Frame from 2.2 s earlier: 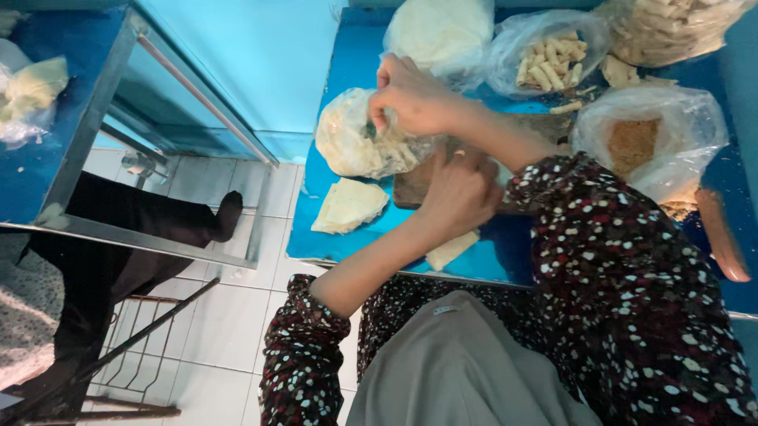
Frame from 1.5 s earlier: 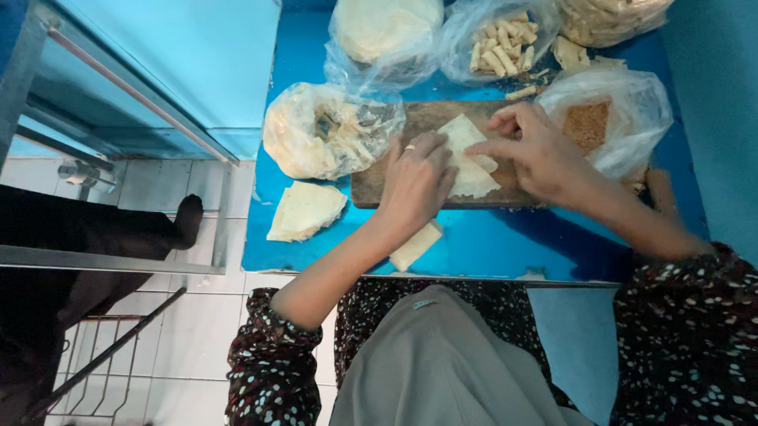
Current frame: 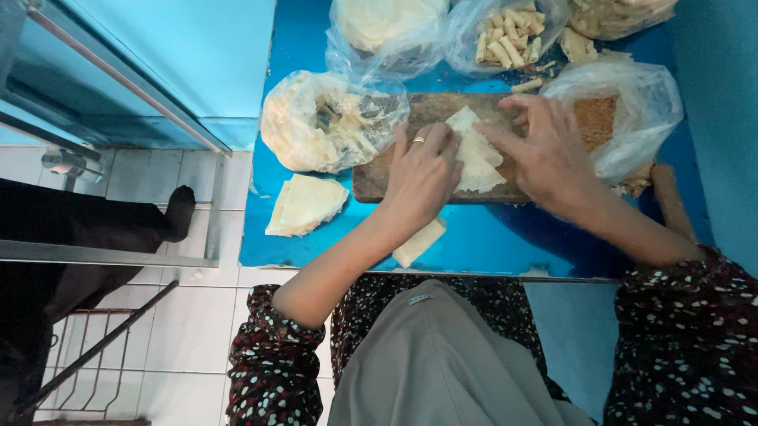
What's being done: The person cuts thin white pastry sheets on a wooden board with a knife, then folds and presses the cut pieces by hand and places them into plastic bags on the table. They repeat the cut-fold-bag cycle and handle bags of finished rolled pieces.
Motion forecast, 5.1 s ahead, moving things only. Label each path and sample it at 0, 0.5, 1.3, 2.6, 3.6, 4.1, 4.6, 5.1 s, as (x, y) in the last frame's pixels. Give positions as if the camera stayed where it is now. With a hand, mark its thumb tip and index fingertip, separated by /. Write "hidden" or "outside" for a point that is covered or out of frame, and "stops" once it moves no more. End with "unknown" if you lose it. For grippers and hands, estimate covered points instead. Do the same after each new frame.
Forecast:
plastic bag of brown filling: (609, 118) (609, 118) (609, 118) (589, 120) (587, 122) (595, 125) stops
left hand: (458, 168)/(457, 137) (457, 164)/(451, 149) (453, 155)/(451, 148) (452, 158)/(452, 151) (440, 182)/(428, 167) (438, 186)/(424, 167) (436, 179)/(428, 173) (437, 178)/(428, 172)
right hand: (507, 153)/(475, 125) (493, 160)/(463, 134) (509, 183)/(470, 163) (612, 83)/(647, 32) (573, 138)/(574, 100) (469, 170)/(476, 123) (476, 192)/(460, 170) (499, 174)/(507, 135)

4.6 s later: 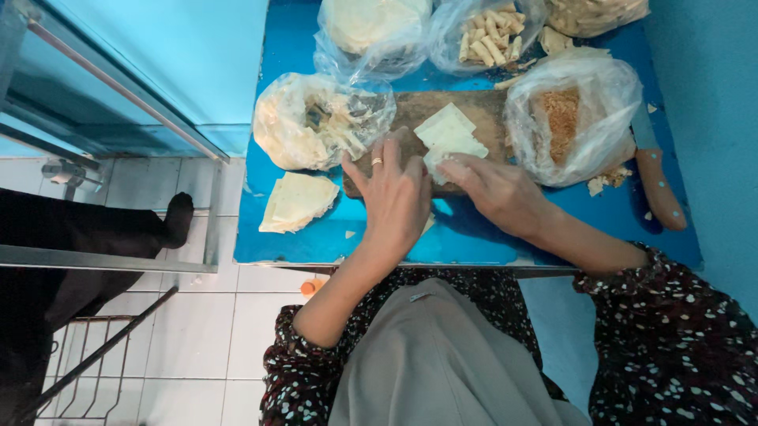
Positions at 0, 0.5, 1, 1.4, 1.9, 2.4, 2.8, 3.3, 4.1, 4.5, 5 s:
thin white pastry wrapper: (442, 167) (442, 167) (468, 169) (460, 168) (460, 172) (454, 152) (457, 155) (457, 158) (450, 154) (456, 152) (451, 148)
left hand: (425, 176)/(417, 170) (426, 175)/(417, 169) (439, 170)/(440, 162) (437, 171)/(446, 155) (435, 186)/(431, 178) (442, 169)/(434, 158) (440, 171)/(434, 171) (441, 166)/(439, 164) (435, 179)/(439, 161) (443, 168)/(438, 158) (437, 170)/(438, 145)
right hand: (464, 187)/(446, 166) (485, 169)/(491, 131) (477, 169)/(485, 126) (475, 162)/(483, 125) (467, 180)/(458, 162) (458, 165)/(454, 133) (458, 167)/(460, 134) (456, 157)/(464, 132) (454, 160)/(455, 151) (454, 155)/(464, 133) (453, 157)/(461, 132)

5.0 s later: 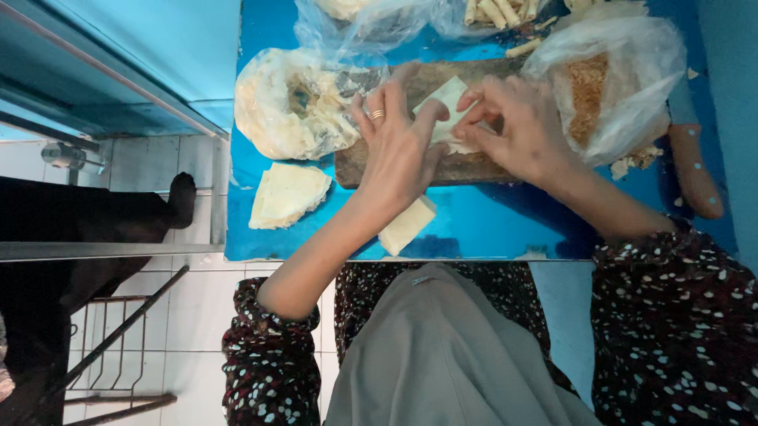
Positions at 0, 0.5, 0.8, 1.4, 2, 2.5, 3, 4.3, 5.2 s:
knife with wooden handle: (685, 136) (685, 136) (685, 136) (685, 136) (685, 136) (685, 136) (685, 136) (685, 136) (635, 204)
thin white pastry wrapper: (451, 131) (449, 127) (453, 121) (464, 100) outside hidden hidden (483, 95) hidden
left hand: (440, 150)/(441, 122) (436, 157)/(439, 133) (435, 155)/(443, 97) (435, 162)/(443, 130) (434, 170)/(436, 151) (449, 169)/(450, 165) (426, 150)/(418, 138) (479, 141)/(492, 126) (491, 170)/(489, 161)
right hand: (458, 134)/(467, 106) (454, 129)/(464, 110) (458, 132)/(462, 121) (462, 85)/(471, 58) outside (597, 68)/(606, 23) (591, 99)/(599, 62) (707, 148)/outside (631, 253)/(695, 213)

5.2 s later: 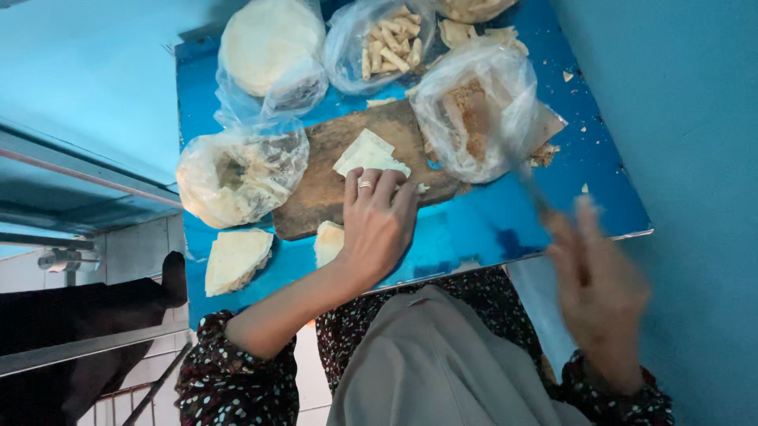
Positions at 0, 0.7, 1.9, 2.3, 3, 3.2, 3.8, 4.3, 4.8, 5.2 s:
knife with wooden handle: (539, 201) (471, 229) (559, 107) (562, 110) (557, 123) stops
left hand: (413, 197)/(410, 190) (420, 197)/(414, 195) (384, 53)/(380, 48) (351, 39)/(356, 18) (360, 110)/(354, 83) (346, 193)/(340, 185) (352, 193)/(346, 184) (364, 191)/(350, 181) (360, 193)/(357, 189) (362, 188)/(359, 187)
right hand: (551, 245)/(587, 199) (490, 270)/(499, 228) (556, 148)/(570, 89) (561, 142)/(593, 73) (462, 169)/(448, 136) (410, 189)/(387, 155) (481, 97)/(474, 69) (434, 126)/(441, 89) (401, 192)/(368, 174) (399, 166)/(384, 140)

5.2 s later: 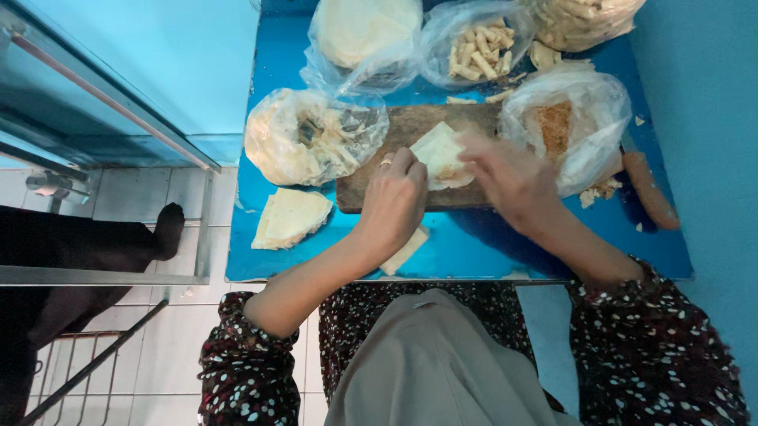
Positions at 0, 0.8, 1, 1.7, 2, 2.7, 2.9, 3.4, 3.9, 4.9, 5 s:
left hand: (420, 182)/(419, 180) (436, 178)/(444, 162) (437, 179)/(444, 162) (434, 178)/(430, 175) (437, 171)/(428, 170) (433, 172)/(432, 167) (431, 180)/(432, 168) (431, 165)/(431, 156) (430, 170)/(445, 154) (437, 172)/(427, 172) (438, 169)/(431, 166)
right hand: (469, 168)/(465, 140) (468, 170)/(472, 133) (466, 168)/(472, 132) (455, 190)/(460, 154) (451, 164)/(452, 149) (450, 168)/(457, 148) (450, 164)/(461, 144) (444, 162)/(452, 141) (450, 158)/(455, 142) (454, 171)/(456, 156) (452, 168)/(459, 147)

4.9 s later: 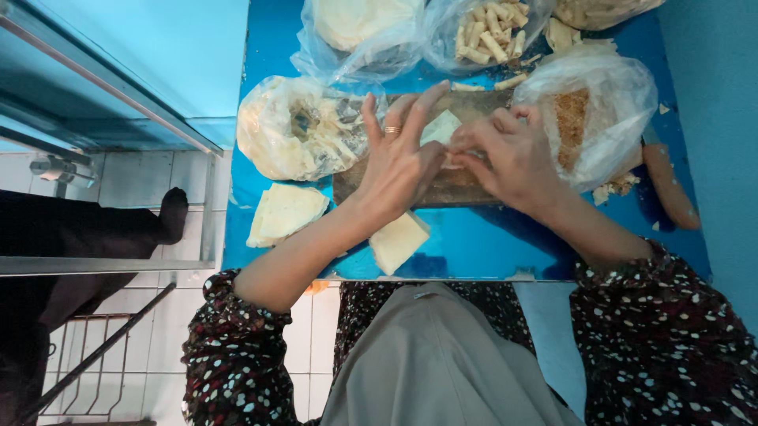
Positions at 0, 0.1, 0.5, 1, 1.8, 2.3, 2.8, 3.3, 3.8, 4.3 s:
thin white pastry wrapper: (450, 156) (448, 153) (453, 147) (448, 137) (447, 107) (436, 116) (462, 99) (445, 154) (449, 151) (446, 145)
left hand: (440, 161)/(430, 161) (442, 157)/(434, 154) (438, 156)/(433, 150) (445, 147)/(442, 133) (435, 157)/(442, 86) (437, 158)/(429, 95) (437, 155)/(427, 97) (432, 171)/(435, 154) (434, 163)/(440, 139) (437, 151)/(430, 145)
right hand: (458, 160)/(461, 144) (457, 157)/(465, 134) (456, 146)/(466, 125) (457, 150)/(459, 133) (455, 118)/(455, 106) (453, 142)/(443, 90) (470, 97)/(500, 18) (452, 164)/(451, 87) (462, 161)/(453, 96) (453, 151)/(447, 122)

